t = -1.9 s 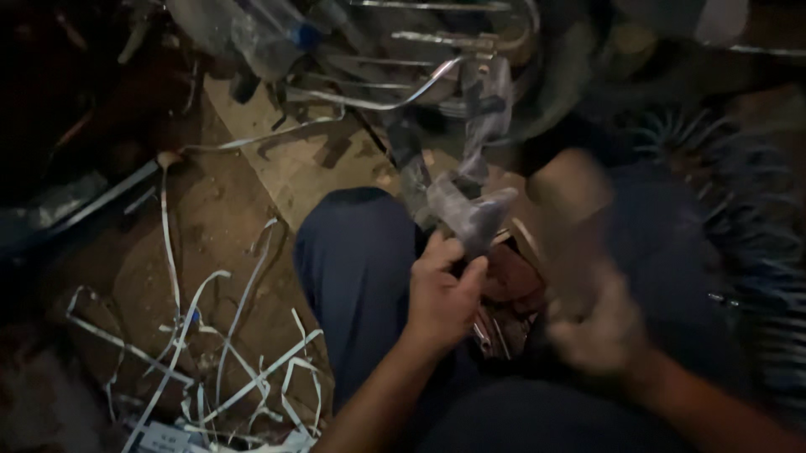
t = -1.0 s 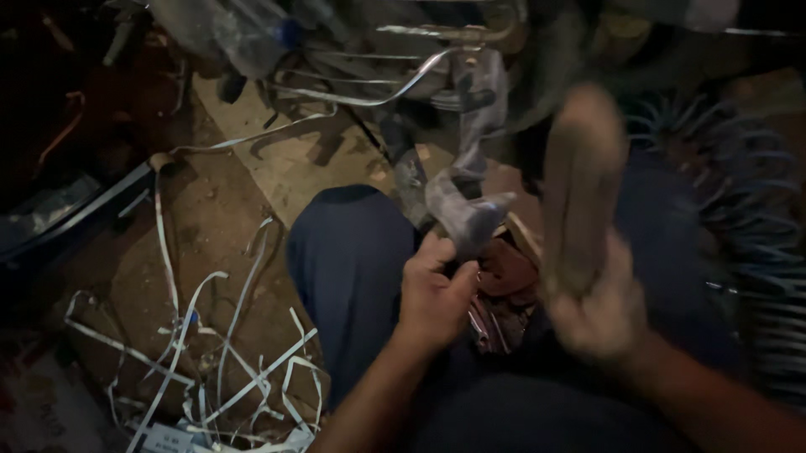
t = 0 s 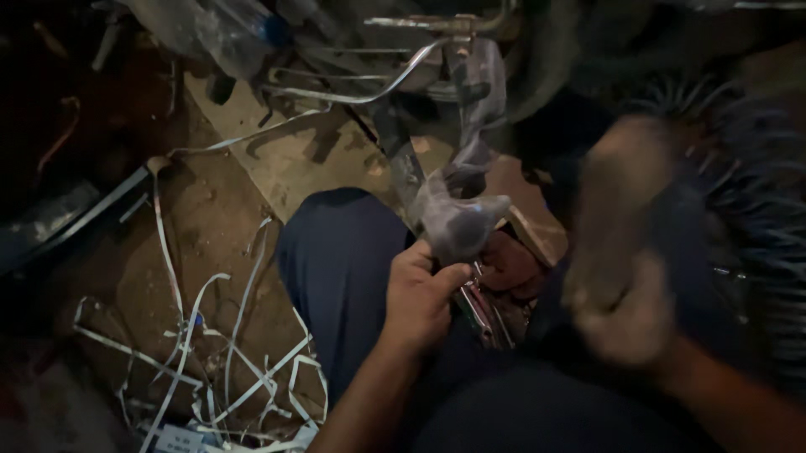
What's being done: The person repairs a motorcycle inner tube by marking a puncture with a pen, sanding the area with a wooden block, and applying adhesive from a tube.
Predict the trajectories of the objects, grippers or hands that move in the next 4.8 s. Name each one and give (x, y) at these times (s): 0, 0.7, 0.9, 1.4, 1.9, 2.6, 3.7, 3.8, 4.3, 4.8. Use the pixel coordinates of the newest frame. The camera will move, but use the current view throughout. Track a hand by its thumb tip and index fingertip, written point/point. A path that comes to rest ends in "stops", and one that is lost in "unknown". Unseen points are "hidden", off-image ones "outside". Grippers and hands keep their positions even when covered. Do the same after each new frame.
grey rubber inner tube: (456, 224) (452, 217) (452, 225) (460, 221) (464, 222) (445, 223) (431, 208) (431, 220) (437, 217) (440, 225)
wooden sanding block: (617, 214) (493, 167) (595, 140) (614, 184) (582, 239) (470, 150) (477, 216) (450, 158) (452, 147) (459, 151)
right hand: (548, 278)/(571, 207) (510, 262)/(534, 191) (545, 254)/(552, 213) (546, 271)/(550, 229) (545, 287)/(548, 236) (504, 248)/(529, 175) (502, 295)/(519, 214) (494, 251)/(508, 179) (493, 242)/(507, 175) (496, 242)/(512, 180)

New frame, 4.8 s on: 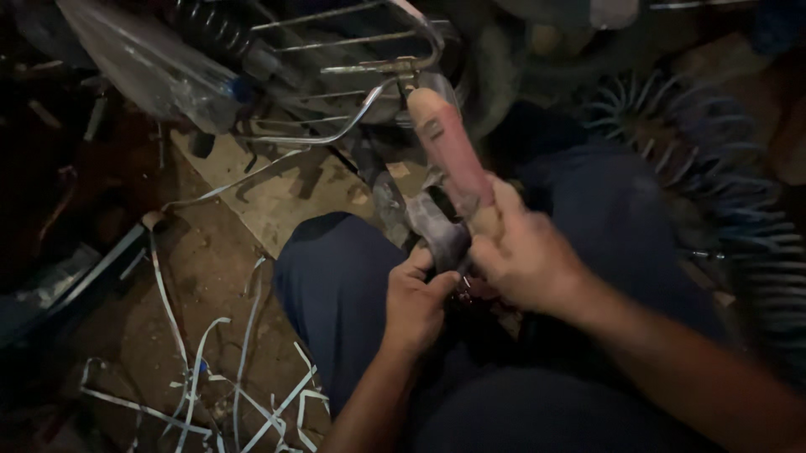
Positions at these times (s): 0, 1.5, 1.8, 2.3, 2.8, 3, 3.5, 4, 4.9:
grey rubber inner tube: (438, 232) (428, 246) (429, 245) (421, 245) (439, 240) (437, 236) (385, 199) (356, 217) (424, 229)
wooden sanding block: (453, 161) (497, 140) (441, 189) (427, 186) (449, 151) (562, 165) (537, 126) (423, 97) (492, 125)
left hand: (456, 275)/(464, 254) (438, 277)/(441, 260) (442, 280)/(447, 271) (435, 272)/(438, 269) (454, 275)/(460, 266) (454, 280)/(455, 255) (409, 241)/(403, 212) (369, 264)/(397, 230) (368, 221)/(342, 226)
right hand: (494, 246)/(506, 185) (503, 246)/(522, 195) (476, 270)/(488, 212) (469, 270)/(477, 206) (489, 238)/(507, 179) (525, 249)/(531, 190) (524, 195)/(497, 122) (456, 181)/(400, 101) (512, 202)/(507, 135)

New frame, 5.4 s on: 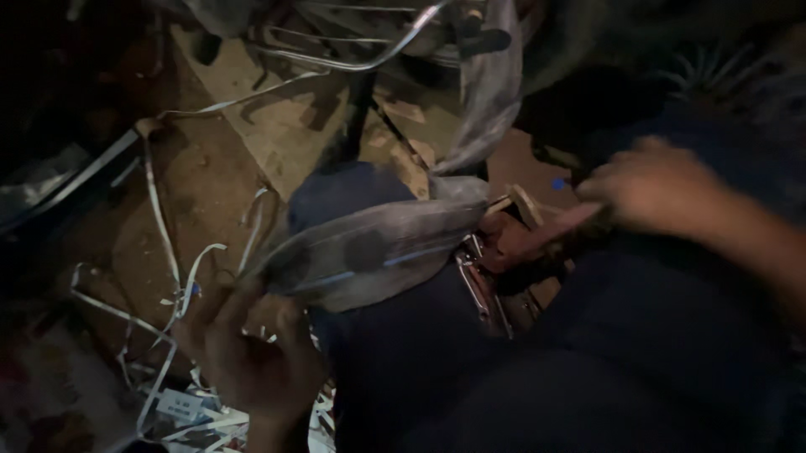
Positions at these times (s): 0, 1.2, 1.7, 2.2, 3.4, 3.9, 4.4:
grey rubber inner tube: (371, 252) (348, 305) (341, 312) (330, 316) (473, 214) stops
wooden sanding block: (548, 234) (575, 288) (575, 288) hidden hidden hidden hidden
yellow and red adhesive tube: hidden hidden hidden hidden hidden (318, 383) (319, 434)
reddish-brown rag: (506, 242) (506, 242) (506, 242) (494, 253) hidden hidden hidden
left hand: (292, 289)/(252, 277) (265, 319)/(259, 318) (258, 323)/(247, 315) (294, 317)/(275, 299) (302, 371)/(291, 362) (331, 393)/(315, 398) (328, 422)/(324, 434)
right hand: (618, 217)/(589, 192) (546, 215)/(529, 200) (529, 264)/(530, 257) (520, 262)/(506, 251) (513, 238)/(512, 223) (507, 225)/(511, 219) (559, 274)/(555, 269)

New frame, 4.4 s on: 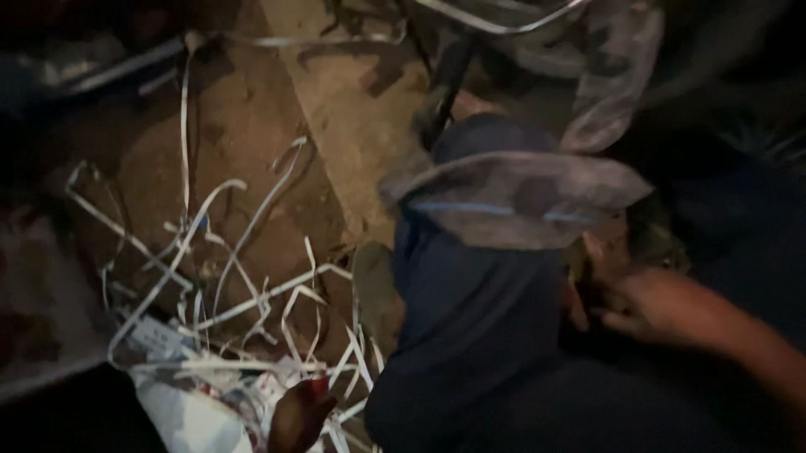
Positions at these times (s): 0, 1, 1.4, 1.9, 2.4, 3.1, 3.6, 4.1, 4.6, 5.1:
yellow and red adhesive tube: (317, 388) (603, 290) (636, 269) (639, 241) (642, 216) (630, 207) (625, 204) (639, 199) (624, 202) (654, 216)
small white tube cap: hidden (508, 309) (534, 309) (536, 273) (525, 235) (521, 210) (524, 209) (527, 217) (532, 227) (542, 241)
left hand: (329, 380)/(322, 390) (546, 276)/(540, 280) (572, 285)/(563, 259) (568, 259)/(559, 227) (555, 197)/(539, 210) (541, 182)/(530, 186) (542, 180)/(531, 187) (542, 181)/(533, 201) (563, 204)/(557, 193) (580, 213)/(573, 212)
right hand: (601, 288)/(596, 285) (613, 313)/(630, 282) (668, 277)/(652, 263) (670, 249)/(654, 229) (678, 221)/(666, 203) (646, 212)/(655, 198) (632, 213)/(651, 196) (680, 200)/(665, 190) (662, 202)/(638, 187) (692, 217)/(667, 204)

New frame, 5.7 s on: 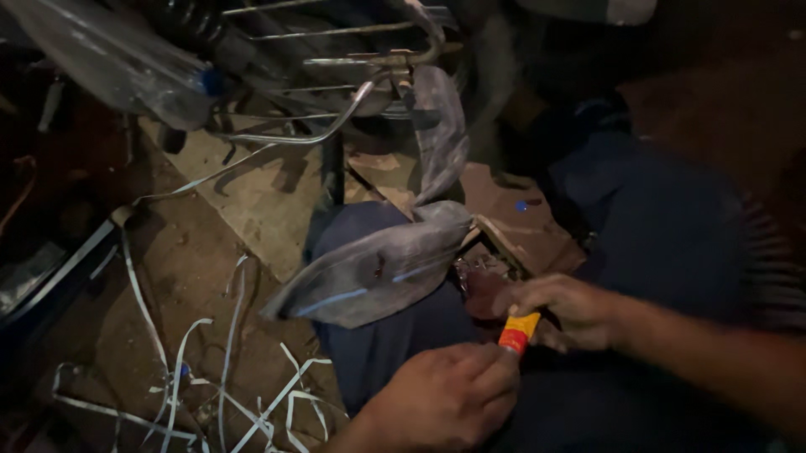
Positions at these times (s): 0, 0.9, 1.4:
yellow and red adhesive tube: (519, 327) (466, 259) (466, 259)
small blue patch: (521, 205) (498, 298) (485, 349)
left hand: (497, 408)/(512, 381) (450, 394)/(440, 380) (479, 315)/(512, 326)
right hand: (518, 304)/(502, 311) (524, 208)/(532, 196) (548, 339)/(521, 303)

